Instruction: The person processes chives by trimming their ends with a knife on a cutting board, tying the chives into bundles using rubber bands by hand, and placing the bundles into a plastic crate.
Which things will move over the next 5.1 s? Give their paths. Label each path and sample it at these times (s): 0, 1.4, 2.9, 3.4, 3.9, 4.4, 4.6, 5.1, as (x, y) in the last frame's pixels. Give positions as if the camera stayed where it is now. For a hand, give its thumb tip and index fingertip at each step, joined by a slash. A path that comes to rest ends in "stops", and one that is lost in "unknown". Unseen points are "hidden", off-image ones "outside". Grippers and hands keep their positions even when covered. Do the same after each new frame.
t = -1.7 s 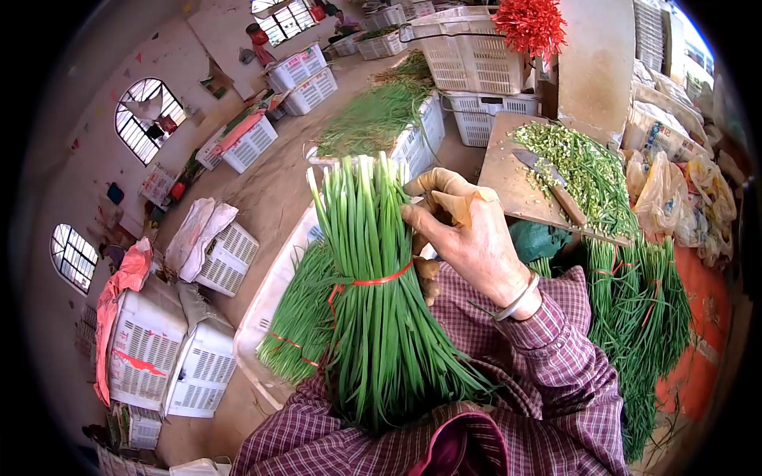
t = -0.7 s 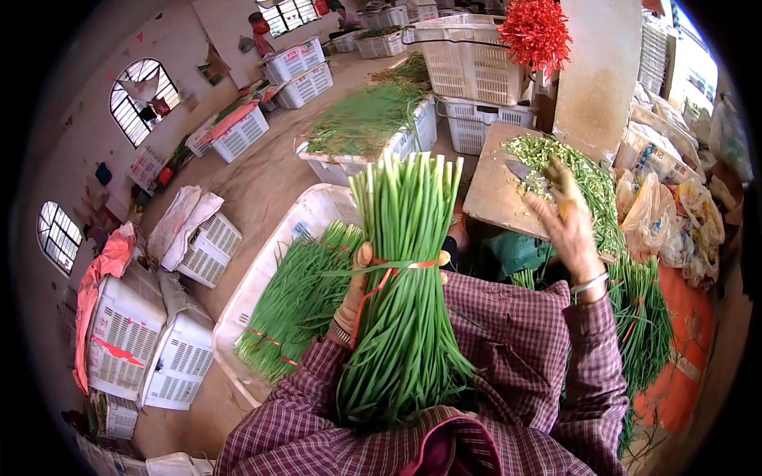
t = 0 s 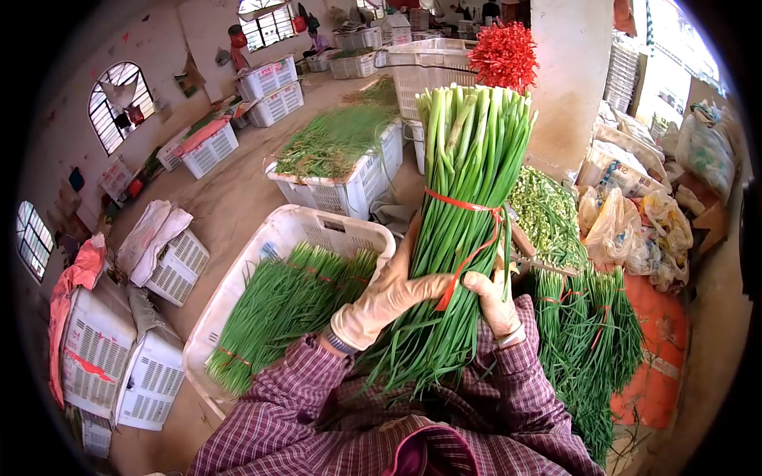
chive bundle with red tie: (458, 226) (477, 180) (316, 284) (313, 284) (324, 285) (350, 288) stops
chive bundle with red tie: (550, 316) (550, 316) (550, 316) (550, 316) (547, 324) (597, 310) (577, 239) (409, 204)
left hand: (447, 284)/(434, 219) (449, 204)/(435, 113) (323, 275)/(310, 259) (338, 285)/(322, 266) (317, 317)/(302, 286) (530, 305)/(532, 225) (561, 268)/(561, 185) (395, 190)/(407, 160)
right hand: (459, 278)/(474, 227) (545, 149)/(561, 133) (549, 323)/(550, 320) (538, 341)/(546, 333) (538, 318)/(569, 305) (586, 326)/(623, 294) (564, 265)/(613, 222) (462, 318)/(467, 287)

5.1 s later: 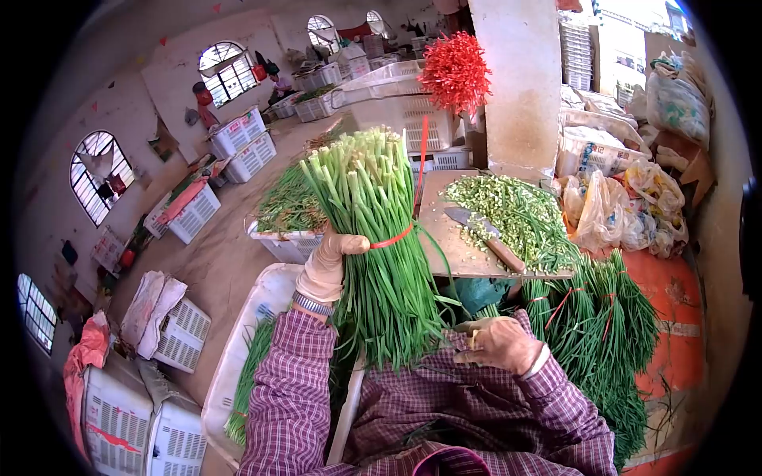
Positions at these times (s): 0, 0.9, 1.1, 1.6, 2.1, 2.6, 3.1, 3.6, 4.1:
chive bundle with red tie: (381, 252) (382, 392) (385, 396) (389, 396) (383, 393) (385, 395) (386, 397) (388, 392) (373, 367)
left hand: (363, 243)/(371, 208) (382, 377)/(397, 343) (380, 382)/(393, 352) (384, 386)/(397, 358) (372, 376)/(387, 363) (378, 360)/(400, 352) (374, 362)/(397, 357) (408, 380)/(403, 339) (381, 353)/(385, 311)
right hand: (456, 354)/(456, 322) (419, 361)/(421, 352) (417, 368)/(426, 357) (427, 340)/(434, 336) (513, 275)/(513, 273) (421, 355)/(431, 347) (517, 255)/(520, 258) (402, 358)/(418, 351) (498, 278)/(505, 263)

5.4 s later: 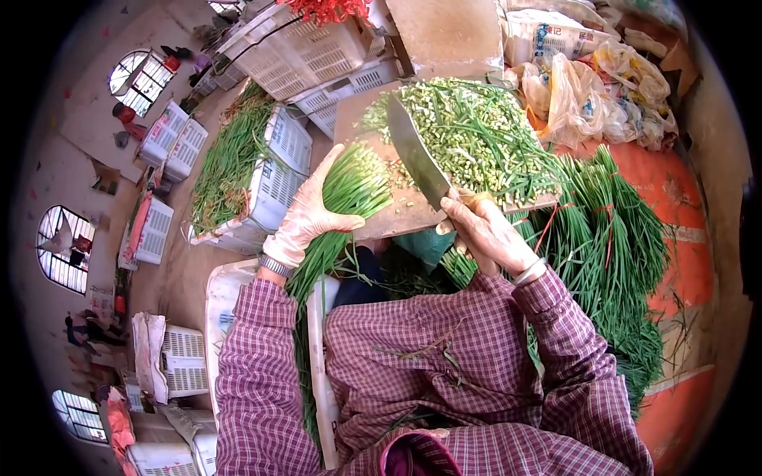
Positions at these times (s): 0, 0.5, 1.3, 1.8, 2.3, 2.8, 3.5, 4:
chive bundle with red tie: (324, 232) (330, 234) (312, 225) (310, 224) (318, 221) (318, 222) (314, 226) (311, 247)
knife with wooden handle: (435, 181) (400, 261) (434, 197) (428, 200) (427, 190) (430, 190) (443, 151) hidden
left hand: (363, 225)/(340, 146) (370, 216)/(348, 149) (400, 209)/(368, 158) (399, 207)/(372, 168) (398, 205)/(375, 171) (397, 206)/(377, 170) (400, 204)/(373, 152) (382, 263)/(386, 245)
right hand: (444, 200)/(442, 219) (407, 254)/(404, 275) (452, 231)/(460, 229) (449, 231)/(463, 229) (450, 217)/(462, 226) (435, 200)/(450, 214) (443, 167)/(457, 160) (361, 224)/(311, 187)

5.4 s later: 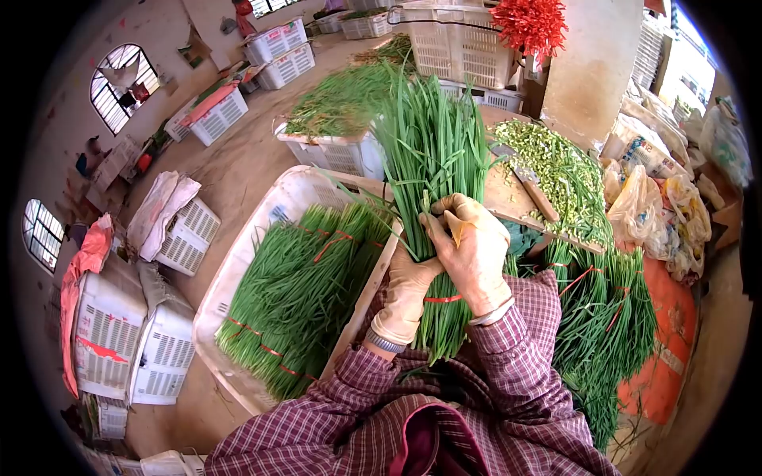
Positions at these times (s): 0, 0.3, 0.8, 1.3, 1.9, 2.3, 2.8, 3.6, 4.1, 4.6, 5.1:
chive bundle with red tie: (438, 220) (431, 220) (438, 228) (446, 228) (447, 233) (445, 236) (436, 237) (412, 231) (407, 229) stops
loose chive leaves: hidden hidden hidden hidden hidden (498, 177) (594, 153) (465, 220) (472, 221) (489, 236) (492, 243)
left hand: (415, 230)/(426, 215) (425, 238)/(430, 220) (450, 262)/(427, 229) (450, 262)/(440, 230) (460, 273)/(446, 239) (443, 266)/(435, 240) (425, 257)/(426, 248) (422, 247)/(411, 229) (410, 245)/(407, 235) (409, 246)/(398, 229) (409, 244)/(400, 230)
right hand: (430, 217)/(443, 218) (431, 227)/(440, 225) (521, 196)/(498, 187) (428, 236)/(448, 212) (440, 217)/(439, 226) (522, 172)/(512, 165) (646, 156)/(646, 151) (450, 240)/(457, 249) (439, 251)/(450, 254) (446, 253)/(446, 257) (455, 252)/(449, 255)

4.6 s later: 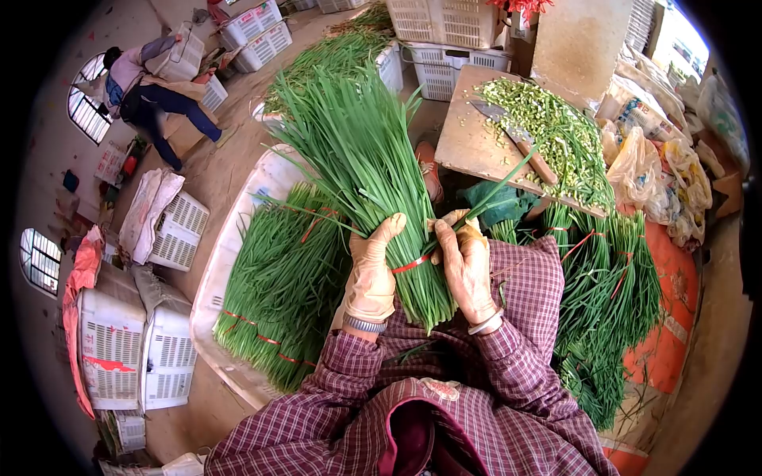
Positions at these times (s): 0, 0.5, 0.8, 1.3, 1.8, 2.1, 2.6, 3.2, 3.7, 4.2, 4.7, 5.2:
chive bundle with red tie: (388, 200) (385, 202) (383, 201) (407, 205) (408, 211) (409, 213) (411, 215) (415, 216) (497, 201) (442, 204) (408, 229) (418, 252)
loose chive leaves: (482, 205) (486, 213) (457, 214) hidden hidden hidden hidden hidden hidden hidden hidden hidden
left hand: (394, 220)/(381, 203) (393, 219)/(383, 203) (383, 219)/(383, 207) (378, 233)/(372, 210) (373, 245)/(375, 230) (382, 250)/(371, 224) (386, 249)/(376, 226) (391, 258)/(391, 238) (494, 235)/(476, 158) (415, 204)/(427, 198) (390, 245)/(389, 226) (421, 276)/(408, 240)
right hand: (435, 226)/(436, 230) (445, 225)/(438, 228) (466, 234)/(455, 254) (426, 189)/(443, 171) (458, 199)/(452, 193) (480, 194)/(480, 192) (486, 190)/(492, 169) (503, 132)/(507, 132) (476, 244)/(475, 219) (455, 259)/(438, 238) (547, 174)/(545, 163) (437, 203)/(452, 204)

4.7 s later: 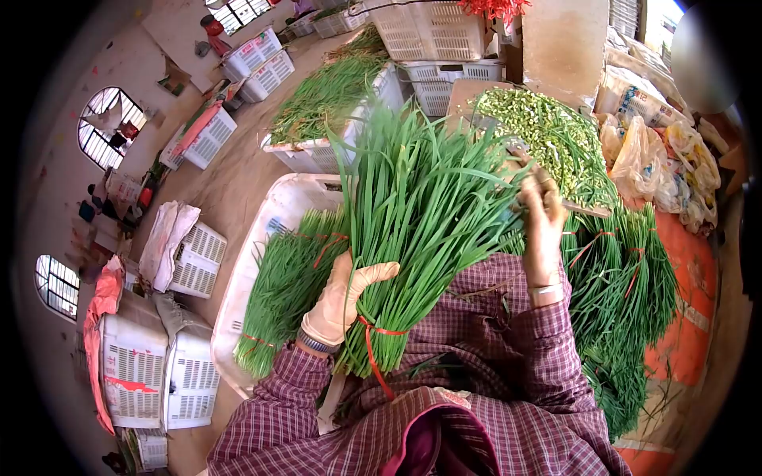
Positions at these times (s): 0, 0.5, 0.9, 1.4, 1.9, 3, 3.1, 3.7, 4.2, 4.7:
chive bundle with red tie: (402, 250) (411, 271) (411, 270) (421, 276) (422, 274) (444, 306) (435, 304) (430, 300) (415, 305) (416, 307)
left hand: (385, 266)/(385, 248) (416, 293)/(405, 260) (410, 291)/(405, 267) (415, 300)/(412, 272) (420, 295)/(408, 261) (421, 318)/(432, 306) (412, 318)/(425, 304) (418, 316)/(406, 281) (398, 314)/(396, 292) (401, 320)/(395, 294)
right hand: (535, 182)/(535, 171) (423, 224)/(440, 223) (442, 210)/(444, 226) (447, 211)/(441, 207) (435, 226)/(437, 223) (470, 298)/(478, 297) (467, 301)/(472, 302) (515, 266)/(516, 260) (436, 318)/(433, 309) (451, 297)/(449, 286)

